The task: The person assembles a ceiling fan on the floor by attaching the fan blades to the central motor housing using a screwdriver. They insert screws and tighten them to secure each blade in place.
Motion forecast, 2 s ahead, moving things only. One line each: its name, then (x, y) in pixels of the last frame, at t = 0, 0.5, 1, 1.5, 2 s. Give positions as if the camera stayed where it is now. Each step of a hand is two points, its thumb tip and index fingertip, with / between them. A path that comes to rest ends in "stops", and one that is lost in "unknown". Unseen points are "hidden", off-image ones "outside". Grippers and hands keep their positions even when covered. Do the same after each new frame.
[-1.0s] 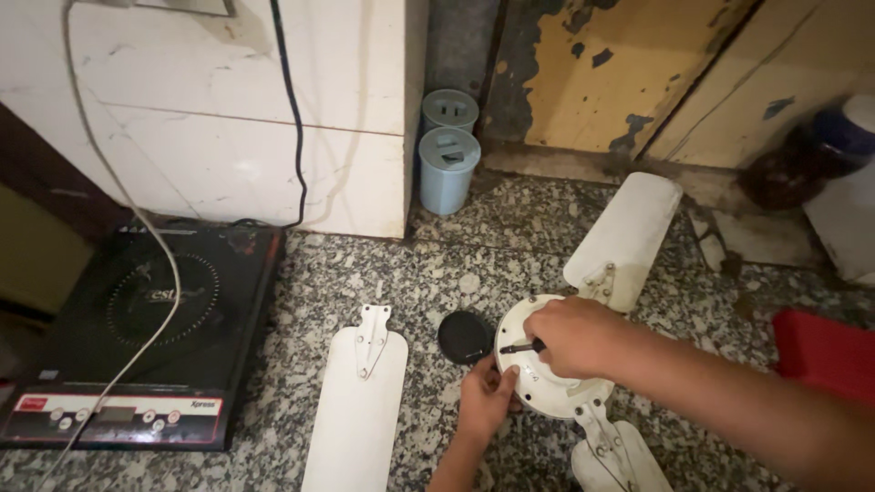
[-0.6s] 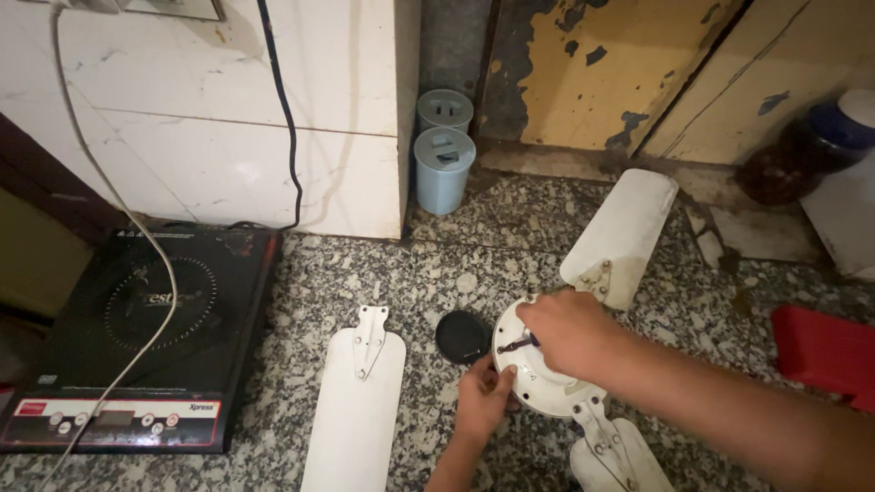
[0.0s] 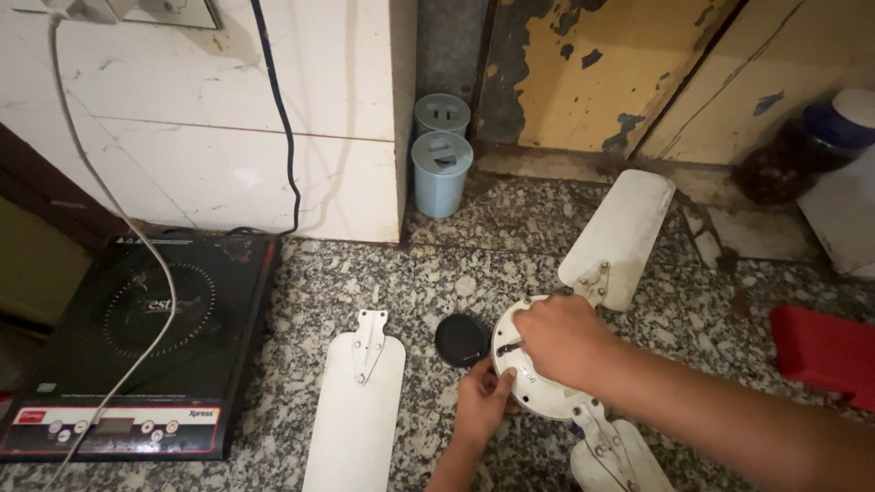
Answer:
right hand: (534, 345)/(533, 335) (536, 344)/(528, 322) (528, 348)/(544, 341) (533, 350)/(543, 340) (537, 365)/(544, 344)

